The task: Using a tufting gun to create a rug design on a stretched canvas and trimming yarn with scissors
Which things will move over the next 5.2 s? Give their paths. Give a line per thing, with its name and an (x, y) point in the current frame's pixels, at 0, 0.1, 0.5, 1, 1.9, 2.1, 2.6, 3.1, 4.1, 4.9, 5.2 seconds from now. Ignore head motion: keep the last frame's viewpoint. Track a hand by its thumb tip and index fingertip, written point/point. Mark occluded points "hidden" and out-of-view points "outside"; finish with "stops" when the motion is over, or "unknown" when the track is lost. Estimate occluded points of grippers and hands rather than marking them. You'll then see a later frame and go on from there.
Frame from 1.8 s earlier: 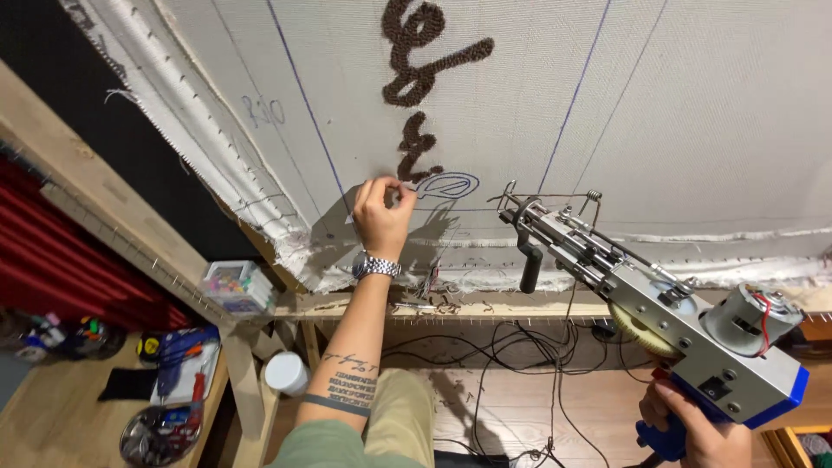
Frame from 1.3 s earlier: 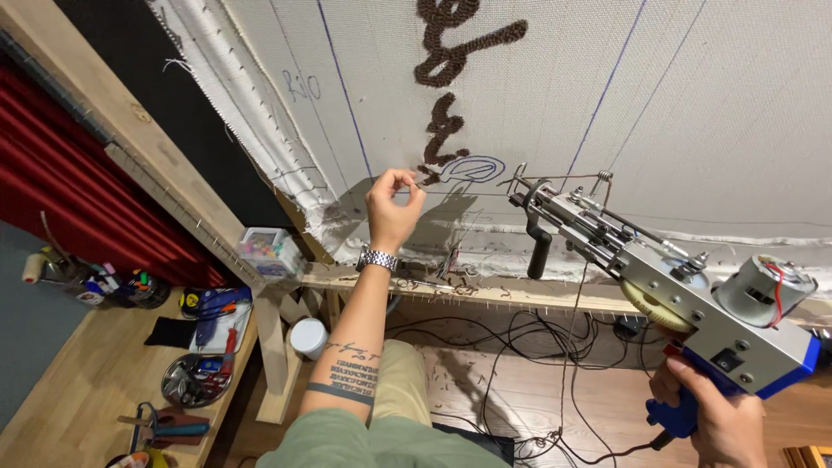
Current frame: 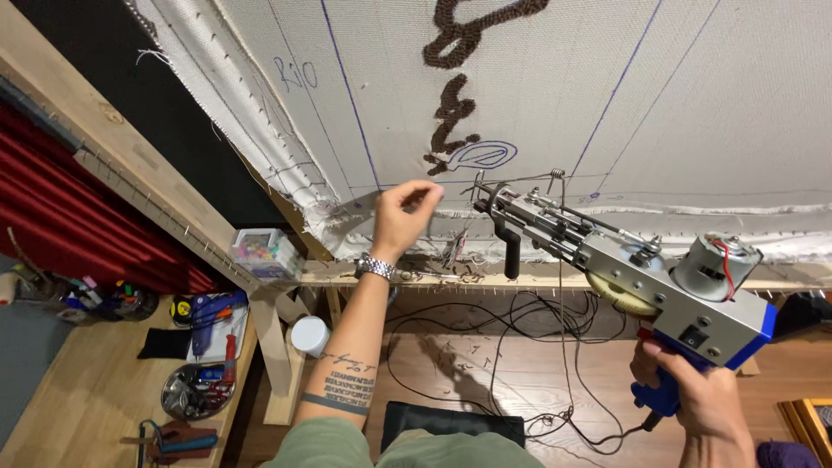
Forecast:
silver and blue tufting gun: (637, 277) (625, 277) (551, 283) (535, 319) (558, 303) (554, 297) (544, 293) (543, 288) (528, 266) (499, 255) (500, 252)
left hand: (441, 193)/(444, 192) (452, 207)/(455, 197) (472, 255)/(475, 234) (472, 280)/(466, 269) (487, 274)/(454, 287) (486, 273)/(486, 284) (485, 255)/(468, 263) (473, 259)/(487, 251) (471, 236)/(481, 235) (448, 212)/(450, 220) (447, 202)/(449, 218)
right hand: (645, 346)/(655, 348) (631, 342)/(639, 341) (538, 344)/(538, 332) (506, 380)/(521, 370) (552, 357)/(562, 358) (545, 353)/(558, 357) (528, 342)/(544, 345) (524, 334)/(541, 339) (504, 307)/(525, 308) (477, 299)/(482, 322) (477, 288)/(478, 313)

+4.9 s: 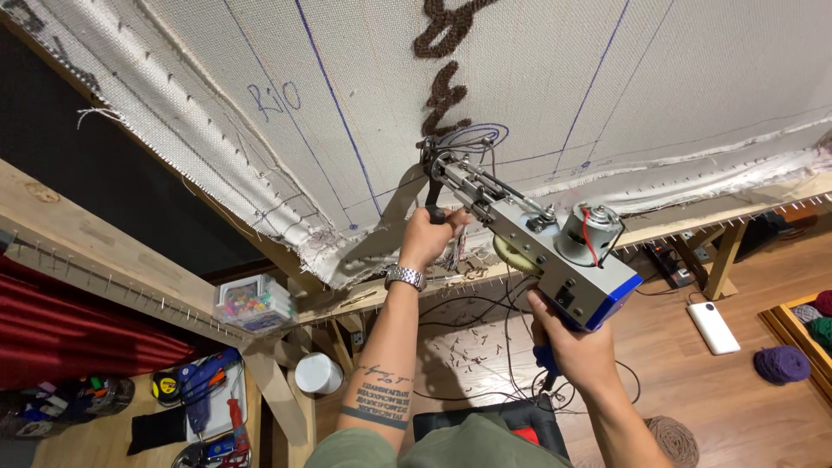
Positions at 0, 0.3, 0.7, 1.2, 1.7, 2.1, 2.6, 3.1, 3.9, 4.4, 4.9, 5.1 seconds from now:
silver and blue tufting gun: (536, 247) (536, 244) (528, 234) (527, 233) (533, 237) (576, 252) (612, 263) (594, 270) (572, 258) (574, 258) (573, 255) (569, 252)
left hand: (464, 214)/(467, 222) (459, 204)/(463, 220) (457, 196)/(463, 209) (458, 190)/(461, 209) (460, 195)/(465, 210) (500, 230)/(487, 236) (524, 238)/(529, 241) (523, 262)/(518, 267) (513, 247)/(509, 256) (512, 247)/(514, 251) stops
right hand: (532, 299)/(544, 322) (528, 288)/(537, 313) (524, 285)/(529, 290) (524, 283)/(530, 289) (531, 288)/(536, 288) (587, 313)/(597, 307) (619, 329)/(628, 321) (607, 336)/(619, 326) (579, 319)/(590, 320) stops

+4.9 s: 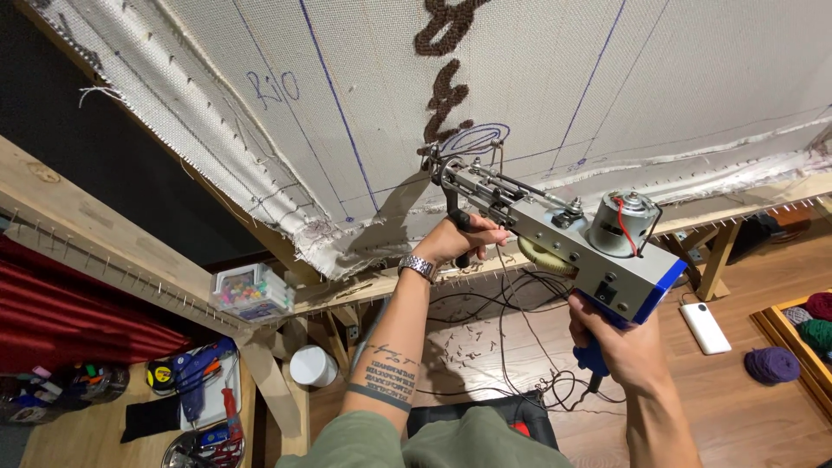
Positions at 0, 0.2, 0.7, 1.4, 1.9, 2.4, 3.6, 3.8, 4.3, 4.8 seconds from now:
silver and blue tufting gun: (563, 243) (559, 241) (528, 234) (524, 224) (533, 228) (605, 251) (559, 236) (546, 241) (521, 231) (528, 222)
left hand: (507, 234)/(505, 241) (507, 233)/(505, 238) (478, 212)/(465, 215) (473, 198)/(468, 204) (479, 200)/(484, 196) (525, 236)/(532, 237) (503, 233)/(504, 232) (490, 220)/(483, 223) (471, 207)/(467, 215) (476, 198)/(479, 197)
right hand: (572, 302)/(581, 305) (567, 300)/(580, 303) (529, 287)/(543, 292) (519, 273)/(527, 279) (533, 281)/(540, 286) (609, 315)/(612, 306) (567, 294)/(572, 296) (551, 295)/(557, 292) (522, 282)/(528, 265) (523, 271)/(526, 280)

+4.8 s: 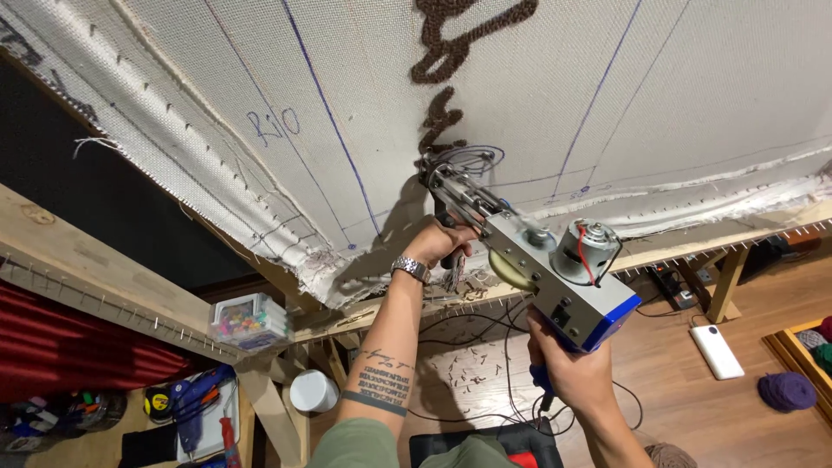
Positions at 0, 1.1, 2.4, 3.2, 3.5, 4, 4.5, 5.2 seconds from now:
silver and blue tufting gun: (534, 263) (638, 311) (591, 295) (519, 285) (549, 305) (575, 338) (551, 347) (538, 340)
left hand: (480, 233)/(483, 232) (546, 294)/(519, 290) (520, 275)/(525, 279) (472, 246)/(467, 253) (489, 258)/(484, 260) (509, 296)/(505, 298) (490, 294)/(460, 294) (482, 290)/(457, 290)
right hand: (531, 319)/(534, 328) (651, 389)/(643, 373) (600, 367)/(603, 360) (522, 358)/(543, 323) (558, 381)/(562, 357) (577, 424)/(576, 398) (533, 431)/(533, 409) (516, 420)/(514, 391)

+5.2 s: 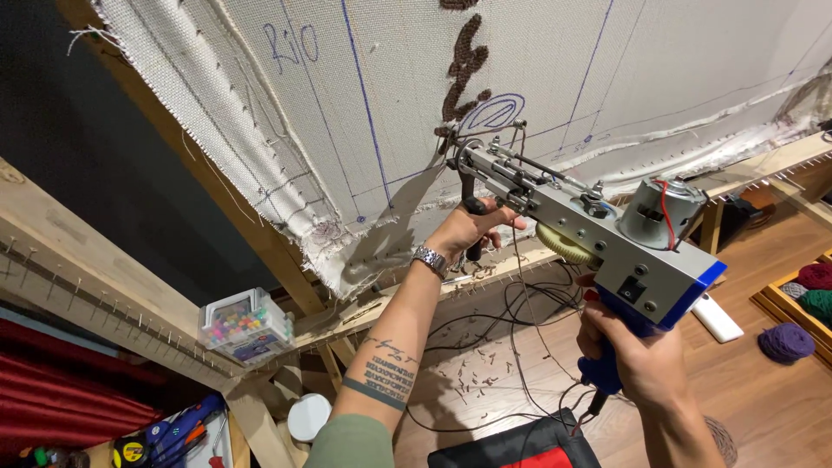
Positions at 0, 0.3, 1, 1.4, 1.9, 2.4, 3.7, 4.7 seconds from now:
silver and blue tufting gun: (588, 234) (581, 234) (522, 222) (532, 214) (533, 206) (570, 215) (645, 239) (638, 245)
left hand: (512, 212)/(486, 216) (508, 207)/(482, 215) (475, 187)/(471, 187) (473, 188)/(474, 187) (456, 196)/(462, 173) (496, 202)/(490, 202) (456, 146)/(452, 139) (463, 181)/(465, 187)
right hand: (587, 309)/(576, 284) (580, 307)/(576, 289) (518, 281)/(520, 267) (529, 276)/(524, 274) (529, 262)/(528, 246) (574, 285)/(575, 284) (656, 318)/(645, 288) (649, 321)/(635, 286)

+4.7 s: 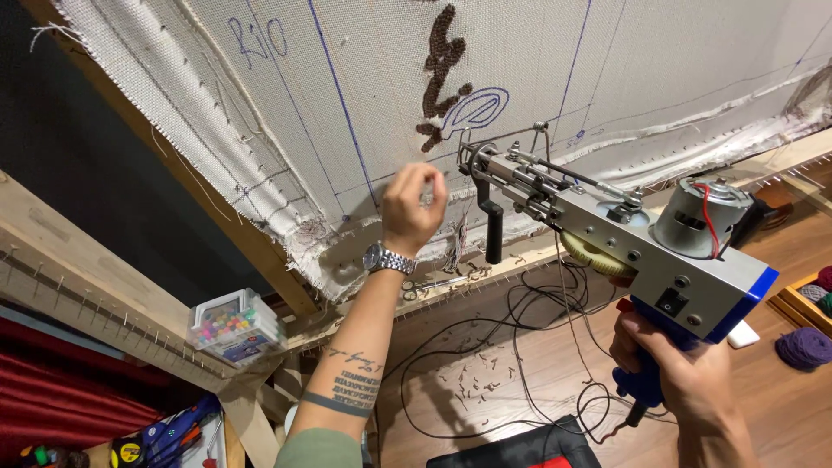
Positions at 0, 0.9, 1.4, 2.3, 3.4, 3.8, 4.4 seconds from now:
silver and blue tufting gun: (616, 241) (595, 239) (610, 242) (577, 216) (523, 205) (518, 207) (522, 196)
left hand: (439, 177)/(442, 184) (521, 238)/(523, 243) (539, 239)/(512, 258) (508, 205)/(493, 219) (472, 191)/(468, 195) (469, 188)/(466, 192) (468, 175)/(461, 185)
right hand: (626, 322)/(614, 284) (624, 318)/(618, 313) (641, 330)/(628, 315) (588, 295)/(578, 264) (507, 268)/(501, 266) (508, 267)/(503, 271) (515, 260)/(507, 263)

